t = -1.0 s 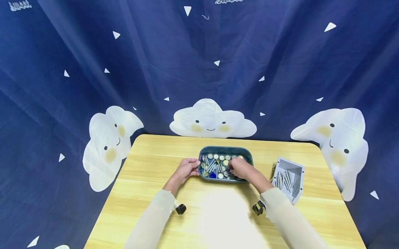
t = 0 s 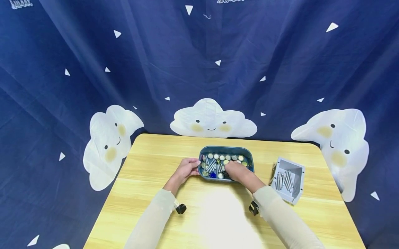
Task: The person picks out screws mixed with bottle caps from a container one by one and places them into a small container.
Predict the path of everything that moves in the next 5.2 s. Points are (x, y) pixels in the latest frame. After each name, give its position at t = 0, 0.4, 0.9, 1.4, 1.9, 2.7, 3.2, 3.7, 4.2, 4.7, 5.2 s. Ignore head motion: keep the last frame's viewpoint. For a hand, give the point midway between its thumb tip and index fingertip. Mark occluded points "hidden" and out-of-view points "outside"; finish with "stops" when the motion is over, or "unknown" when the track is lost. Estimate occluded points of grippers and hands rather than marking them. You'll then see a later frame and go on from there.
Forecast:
silver screw: hidden hidden (234, 166) (246, 164) (262, 165) (284, 172) (283, 179) hidden hidden hidden hidden
right hand: (230, 174) (231, 174) (239, 169) (247, 167) (262, 166) (288, 175) (288, 180) (287, 180) (286, 181) (287, 180) (276, 169)

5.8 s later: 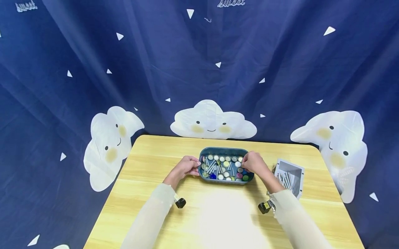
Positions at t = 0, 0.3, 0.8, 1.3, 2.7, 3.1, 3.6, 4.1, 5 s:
silver screw: (235, 169) (235, 169) (234, 168) (232, 168) (265, 166) (277, 165) (279, 173) (279, 178) hidden
right hand: (243, 167) (239, 168) (234, 169) (234, 170) (264, 166) (279, 168) (285, 175) (284, 180) (286, 175)

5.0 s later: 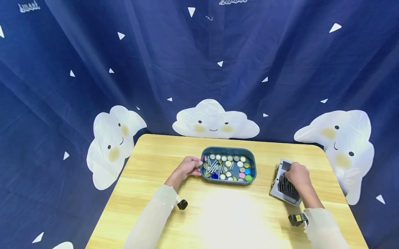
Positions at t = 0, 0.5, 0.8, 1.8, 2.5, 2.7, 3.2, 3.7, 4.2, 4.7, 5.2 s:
silver screw: (232, 166) (232, 166) (232, 166) hidden (233, 165) (232, 164) (247, 163) (276, 169) (284, 173) (282, 177) hidden
right hand: (289, 176) (267, 158) (250, 159) (233, 167) (232, 168) (235, 167) (253, 165) (278, 168) (290, 177) (286, 179) (286, 179)

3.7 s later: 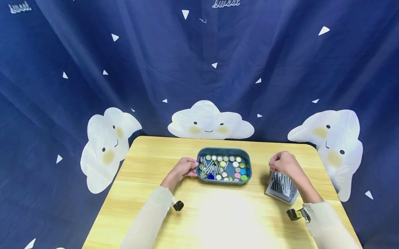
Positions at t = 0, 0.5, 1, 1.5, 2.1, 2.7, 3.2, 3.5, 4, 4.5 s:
silver screw: (271, 168) (278, 172) (277, 176) hidden hidden hidden hidden hidden hidden hidden
right hand: (272, 167) (284, 176) (280, 178) (281, 178) (277, 162) (245, 158) (232, 163) (231, 166) (226, 167) (226, 168)

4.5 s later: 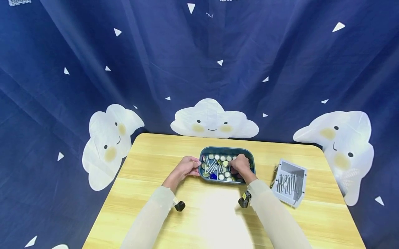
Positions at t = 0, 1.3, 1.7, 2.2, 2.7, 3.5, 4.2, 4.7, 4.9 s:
silver screw: (229, 165) (239, 163) (250, 164) (266, 165) (281, 170) (283, 178) hidden hidden hidden
right hand: (229, 167) (240, 168) (250, 167) (266, 167) (282, 171) (287, 180) (289, 178) (275, 160) (262, 158)

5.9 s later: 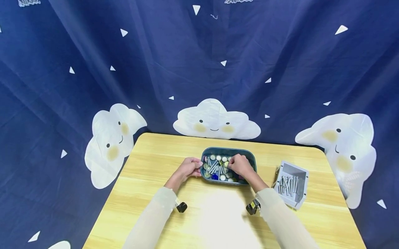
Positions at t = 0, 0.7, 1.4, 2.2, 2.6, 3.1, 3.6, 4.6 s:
silver screw: (223, 169) (223, 169) (224, 168) (234, 167) (243, 163) (264, 168) (285, 173) (283, 181)
right hand: (229, 167) (226, 169) (224, 168) (238, 165) (246, 163) (266, 167) (286, 173) (287, 181)

